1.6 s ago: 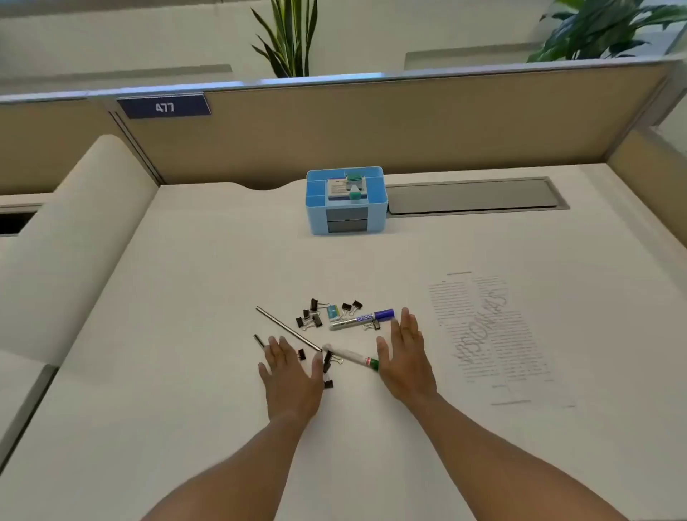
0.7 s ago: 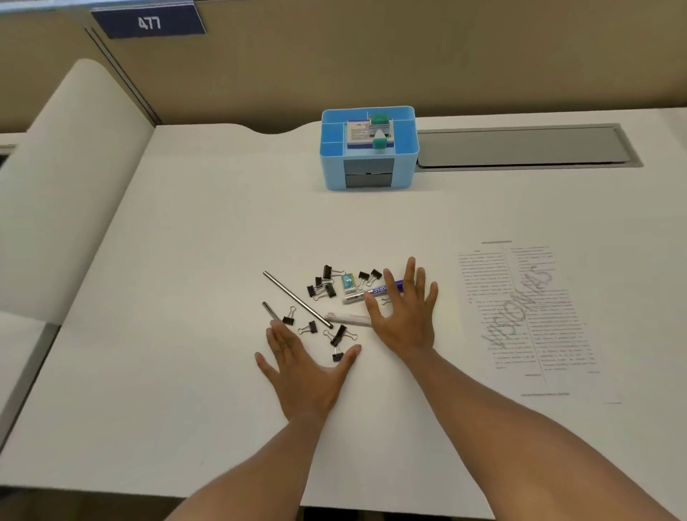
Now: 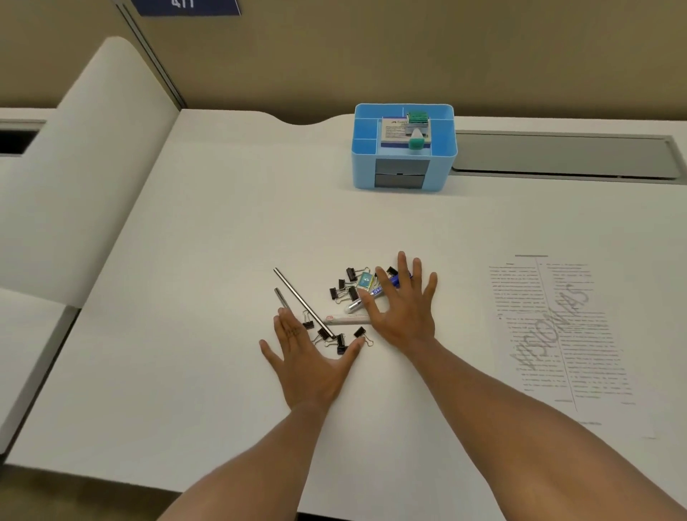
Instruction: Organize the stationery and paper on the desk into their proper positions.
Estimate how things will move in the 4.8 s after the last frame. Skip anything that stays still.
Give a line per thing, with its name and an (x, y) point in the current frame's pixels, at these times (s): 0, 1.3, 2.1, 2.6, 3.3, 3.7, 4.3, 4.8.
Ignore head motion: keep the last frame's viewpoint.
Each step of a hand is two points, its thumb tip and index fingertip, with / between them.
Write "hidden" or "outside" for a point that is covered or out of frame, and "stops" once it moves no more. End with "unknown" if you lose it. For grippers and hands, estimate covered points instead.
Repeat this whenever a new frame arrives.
printed paper sheets: (558, 333) (558, 333) (558, 333) (558, 333) (558, 333) (558, 333) (558, 333) (531, 316)
pair of gray pencils: (302, 303) (236, 295) (214, 262) (211, 257) (208, 267) stops
blue-capped marker: (372, 294) (285, 275) (260, 250) stops
white marker with green cap: (352, 319) (275, 301) (245, 276) (242, 269) (253, 269) stops
small blue eraser: (366, 280) (278, 265) (253, 240) stops
bunch of black binder clips: (348, 292) (265, 276) (238, 249) (233, 244) (244, 248) stops
left hand: (359, 335)/(280, 310) (283, 311)/(219, 293) (254, 278)/(200, 257) (249, 271)/(198, 250) (280, 258)/(230, 223) (354, 276)/(313, 230) (455, 328)/(448, 297) (495, 350)/(484, 324)
right hand: (365, 292)/(379, 269) (273, 285)/(292, 254) (248, 258)/(266, 231) (242, 251)/(261, 228) (278, 243)/(295, 212) (376, 265)/(397, 241) (509, 322)/(536, 306) (559, 376)/(573, 360)

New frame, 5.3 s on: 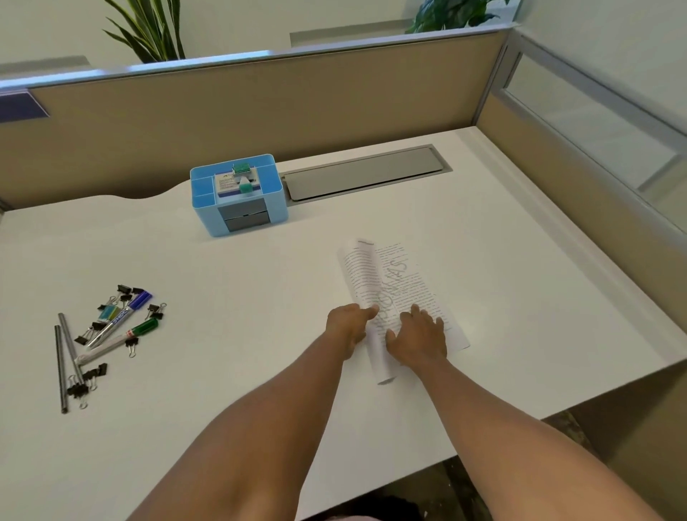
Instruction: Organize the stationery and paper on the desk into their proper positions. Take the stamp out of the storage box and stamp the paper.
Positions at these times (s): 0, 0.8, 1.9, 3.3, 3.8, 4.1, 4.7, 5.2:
printed paper sheets: (397, 301) (373, 305) (303, 333) (299, 354) stops
left hand: (381, 307)/(366, 309) (362, 308)/(343, 315) (248, 343)/(251, 344) (241, 364)/(224, 360) (218, 296)/(210, 295) (210, 251)/(204, 248) (224, 188)/(210, 165) (228, 194)/(221, 167)
right hand: (389, 329)/(404, 314) (374, 338)/(387, 317) (344, 326)/(339, 322) (340, 328)/(345, 320) (306, 260)/(309, 259) (282, 225)/(286, 223) (238, 177)/(250, 176) (237, 181)/(246, 171)

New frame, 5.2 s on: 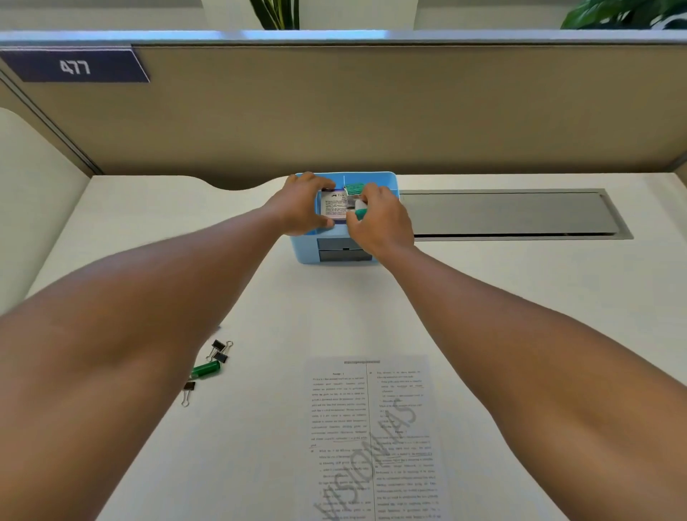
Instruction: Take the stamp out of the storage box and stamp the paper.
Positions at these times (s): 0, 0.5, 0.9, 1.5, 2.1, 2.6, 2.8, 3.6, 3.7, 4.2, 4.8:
green and white rubber stamp: (357, 202) (392, 166) (386, 184) (354, 185) (356, 181) (358, 182) (360, 181) (357, 180) (357, 180) (394, 213) (411, 304)
left hand: (333, 222)/(332, 182) (332, 201)/(331, 181) (333, 178)/(335, 179) (332, 164)/(331, 178) (331, 164)/(333, 182) (332, 164)/(334, 183) (332, 165)/(334, 183) (329, 159)/(334, 184) (329, 159)/(332, 184) (327, 174)/(332, 176) (324, 268)/(327, 262)
right hand: (351, 210)/(364, 197) (385, 156)/(397, 161) (382, 172)/(398, 182) (345, 185)/(360, 180) (346, 181)/(362, 179) (347, 184)/(363, 178) (348, 184)/(362, 178) (345, 183)/(360, 176) (345, 182)/(360, 178) (386, 202)/(396, 207) (418, 298)/(425, 297)

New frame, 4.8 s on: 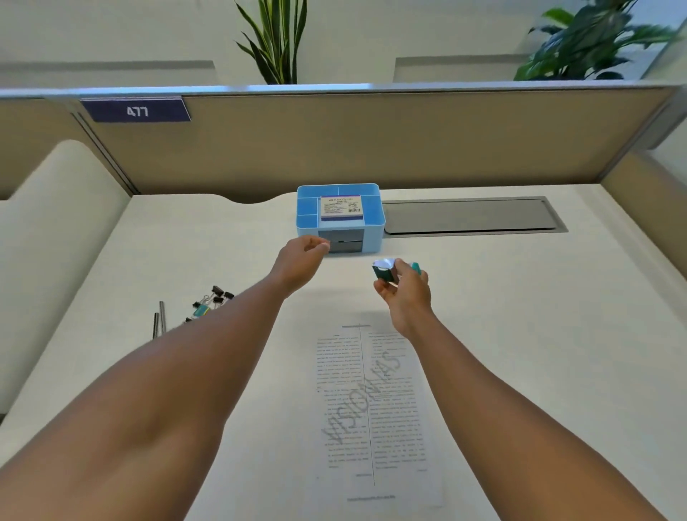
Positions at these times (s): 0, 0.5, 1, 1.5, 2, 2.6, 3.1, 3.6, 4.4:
green and white rubber stamp: (391, 270) (409, 330) (434, 406) (444, 427) (440, 463) (443, 501) (441, 497) (440, 492) (438, 481)
left hand: (326, 242)/(328, 242) (346, 333)/(338, 319) (341, 453)/(331, 359) (342, 423)/(329, 350) (340, 437)/(328, 353) (345, 453)/(329, 362) (344, 460)/(331, 363) stops
right hand: (394, 261)/(401, 264) (395, 319)/(409, 320) (411, 398)/(430, 392) (422, 418)/(446, 409) (417, 454)/(446, 446) (421, 487)/(452, 483) (418, 482)/(450, 479) (418, 480)/(445, 475) (412, 472)/(444, 464)

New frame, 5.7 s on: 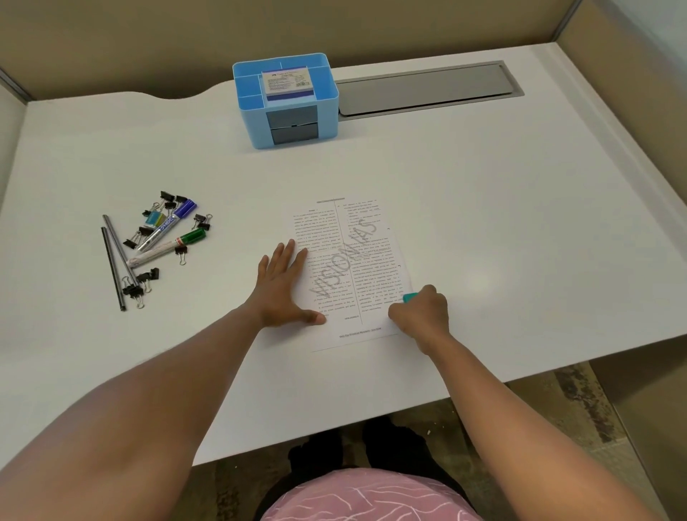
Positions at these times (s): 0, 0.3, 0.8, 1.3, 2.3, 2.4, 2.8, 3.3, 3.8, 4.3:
green and white rubber stamp: (409, 300) (409, 299) (410, 298) (409, 250) (342, 166) (338, 155) (326, 109) (305, 66) (295, 59) (295, 66)
left hand: (328, 319)/(303, 246) (327, 316)/(300, 245) (324, 314)/(299, 243) (322, 298)/(292, 235) (298, 188)/(270, 153) (296, 175)/(270, 142) (287, 133)/(264, 102) (283, 103)/(255, 81) stops
right hand: (397, 309)/(417, 298) (396, 309)/(415, 299) (397, 312)/(416, 299) (377, 259)/(397, 251) (331, 168)/(352, 161) (327, 160)/(347, 152) (316, 112)/(337, 104) (293, 69)/(313, 65) (282, 59)/(305, 57) (281, 69)/(307, 58)

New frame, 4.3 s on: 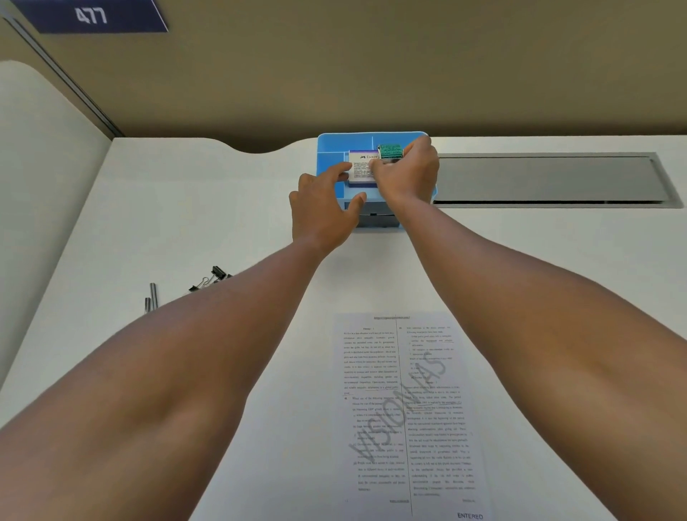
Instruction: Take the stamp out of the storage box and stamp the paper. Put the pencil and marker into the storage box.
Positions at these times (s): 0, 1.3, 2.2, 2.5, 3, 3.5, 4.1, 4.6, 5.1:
pair of gray pencils: (151, 299) (151, 299) (176, 329) (178, 329) (183, 282) (245, 232) (319, 132) (335, 139) (332, 152)
left hand: (362, 194)/(343, 163) (209, 258)/(210, 236) (151, 332)/(131, 338) (154, 334)/(146, 335) (151, 283)/(152, 276) (221, 237)/(226, 224) (304, 139)/(303, 126) (327, 143)/(326, 131) (325, 163)/(321, 154)
right hand: (373, 156)/(407, 147) (260, 251)/(269, 252) (215, 321)/(215, 316) (216, 319)/(214, 317) (210, 298)/(209, 292) (221, 255)/(229, 247) (303, 152)/(304, 144) (325, 145)/(325, 147) (325, 172)/(326, 170)

